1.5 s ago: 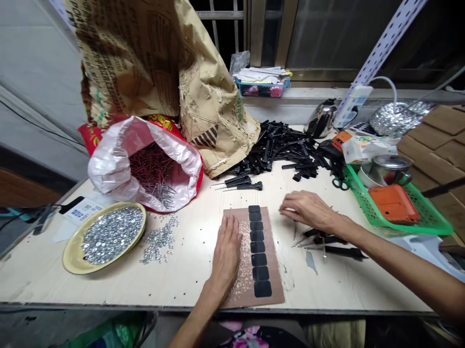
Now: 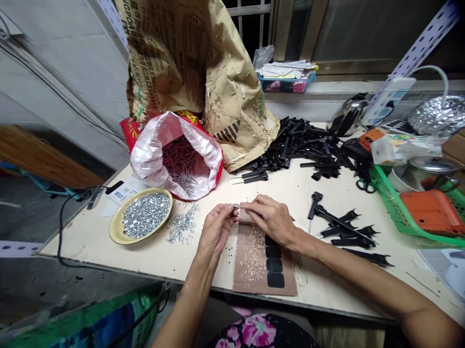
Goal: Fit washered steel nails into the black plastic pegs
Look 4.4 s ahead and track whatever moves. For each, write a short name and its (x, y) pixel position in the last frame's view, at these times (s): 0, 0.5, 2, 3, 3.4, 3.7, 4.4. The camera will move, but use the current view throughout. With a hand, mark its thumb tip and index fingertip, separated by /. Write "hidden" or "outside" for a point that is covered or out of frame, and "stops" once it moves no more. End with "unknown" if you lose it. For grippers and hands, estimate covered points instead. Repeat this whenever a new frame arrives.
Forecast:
black plastic peg with steel nail: (263, 211) (271, 211) (305, 215) (299, 240) (337, 230) (343, 221) (343, 221)
black plastic peg with steel nail: (254, 179) (254, 179) (254, 179) (254, 179) (254, 179) (254, 179) (264, 184)
left hand: (236, 206)/(234, 207) (241, 207)/(239, 205) (260, 218)/(258, 204) (257, 228)/(255, 212) (255, 229)/(255, 212) (251, 230)/(252, 214) (196, 210)/(197, 211)
right hand: (249, 211)/(241, 207) (255, 210)/(251, 208) (289, 209)/(287, 211) (285, 241)/(287, 244) (316, 226)/(317, 229) (259, 187)/(259, 188) (252, 184)/(250, 185)

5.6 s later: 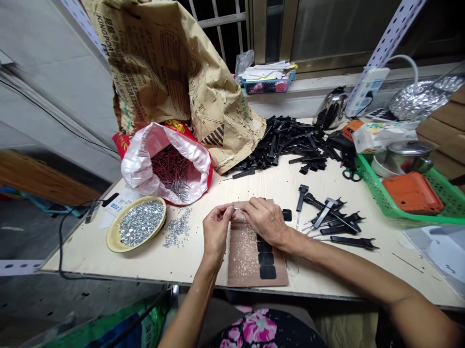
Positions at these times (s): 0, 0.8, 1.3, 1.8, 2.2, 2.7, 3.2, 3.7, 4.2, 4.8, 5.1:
black plastic peg with steel nail: (260, 212) (265, 216) (270, 217) (273, 220) (278, 217) (284, 209) (281, 216) (279, 217) (277, 218) (273, 218) (272, 218)
left hand: (234, 208)/(232, 206) (242, 209)/(240, 208) (249, 208)/(246, 209) (252, 209)/(250, 210) (248, 207)/(251, 205) (256, 213)/(258, 209) (257, 207)/(256, 210) (258, 209)/(257, 210) (253, 211)/(254, 214) (246, 212)/(248, 214) (247, 212)/(248, 216)
right hand: (244, 211)/(243, 210) (249, 213)/(249, 212) (258, 213)/(256, 214) (261, 214)/(257, 214) (268, 213)/(265, 212) (277, 208)/(271, 205) (273, 213)/(266, 210) (269, 213)/(264, 213) (265, 215)/(263, 217) (259, 217)/(255, 215) (257, 216)/(254, 217)

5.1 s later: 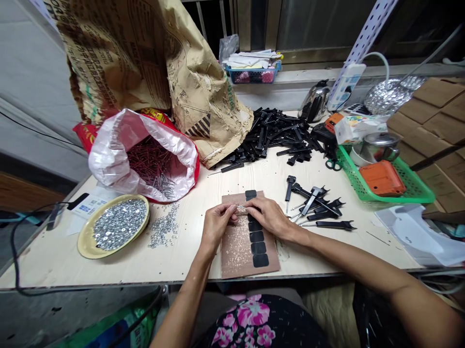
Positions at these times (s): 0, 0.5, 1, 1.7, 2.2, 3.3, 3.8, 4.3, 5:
black plastic peg with steel nail: (262, 210) (264, 208) (265, 212) (276, 227) (275, 206) (292, 192) hidden hidden (318, 212)
black plastic peg with steel nail: (232, 167) (232, 167) (232, 167) (232, 167) (232, 167) (232, 167) (230, 171) (238, 185) (221, 221)
left hand: (237, 206)/(238, 209) (242, 205)/(244, 207) (245, 208)/(244, 212) (243, 215)/(241, 201) (243, 215)/(240, 201) (240, 216)/(239, 202) (178, 227)/(179, 221) (172, 234)/(175, 231) (180, 222)/(182, 222)
right hand: (248, 209)/(245, 209) (254, 207)/(251, 206) (254, 211)/(251, 210) (266, 219)/(265, 224) (264, 222)/(269, 225) (269, 189)/(269, 190) (221, 176)/(224, 177) (229, 186)/(225, 185) (212, 223)/(202, 219)

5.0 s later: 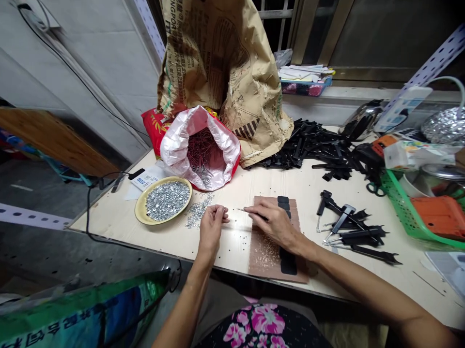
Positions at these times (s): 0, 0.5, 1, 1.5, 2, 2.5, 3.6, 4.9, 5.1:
black plastic peg with steel nail: (262, 216) (271, 214) (276, 216) (280, 218) (281, 219) (285, 219) (291, 219) (304, 223) (306, 222)
left hand: (223, 207)/(223, 209) (244, 206)/(239, 204) (248, 206)/(247, 203) (254, 209)/(253, 206) (258, 209)/(257, 207) (263, 209)/(261, 206) (271, 208)/(268, 206) (285, 213)/(281, 210) (286, 213)/(282, 212)
right hand: (254, 215)/(245, 209) (257, 213)/(249, 208) (262, 211)/(260, 212) (266, 214)/(264, 214) (269, 213)/(266, 217) (274, 213)/(272, 216) (281, 212)/(280, 217) (293, 218)/(288, 216) (294, 218)/(290, 218)

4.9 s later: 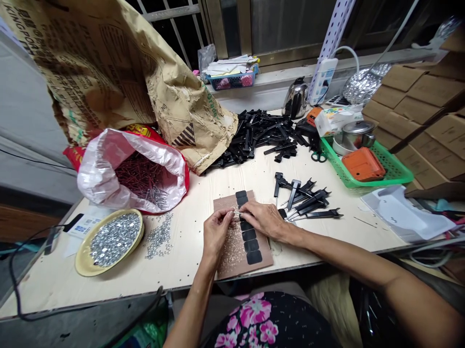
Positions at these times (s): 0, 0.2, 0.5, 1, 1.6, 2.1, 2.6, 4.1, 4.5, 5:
black plastic peg with steel nail: (257, 215) (259, 213) (260, 213) (260, 215) (260, 217) (255, 217) (253, 216) (265, 204) (267, 218) (264, 223)
left hand: (234, 212)/(234, 210) (235, 212)/(235, 211) (235, 212)/(235, 210) (238, 214)/(236, 217) (239, 220)/(237, 221) (232, 214)/(234, 217) (230, 217)/(231, 216) (233, 221)/(230, 207) stops
right hand: (243, 215)/(241, 213) (244, 214)/(244, 214) (243, 212)/(243, 215) (246, 215)/(246, 220) (246, 218)/(246, 221) (241, 216)/(242, 215) (238, 217)/(238, 216) (254, 206)/(253, 209) (254, 211)/(255, 216) (254, 226)/(253, 229)

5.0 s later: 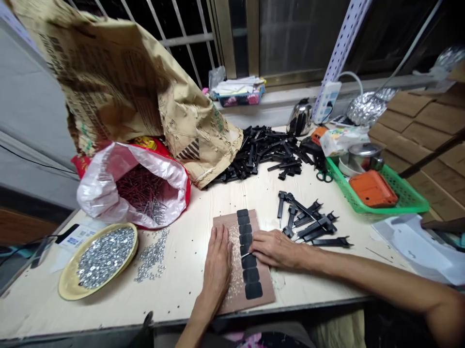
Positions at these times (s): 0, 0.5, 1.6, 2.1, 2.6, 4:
black plastic peg with steel nail: (267, 246) (260, 232) (242, 234) (240, 235) (245, 234) (263, 230)
left hand: (230, 243)/(230, 226) (210, 250)/(213, 236) (192, 231)/(192, 231) (212, 233)/(211, 232) (216, 231)/(214, 230) (234, 229)/(232, 224)
right hand: (256, 249)/(255, 252) (254, 233)/(245, 231) (234, 236)/(225, 234) (229, 235)/(221, 232) (235, 234)/(226, 232) (247, 228)/(248, 230)

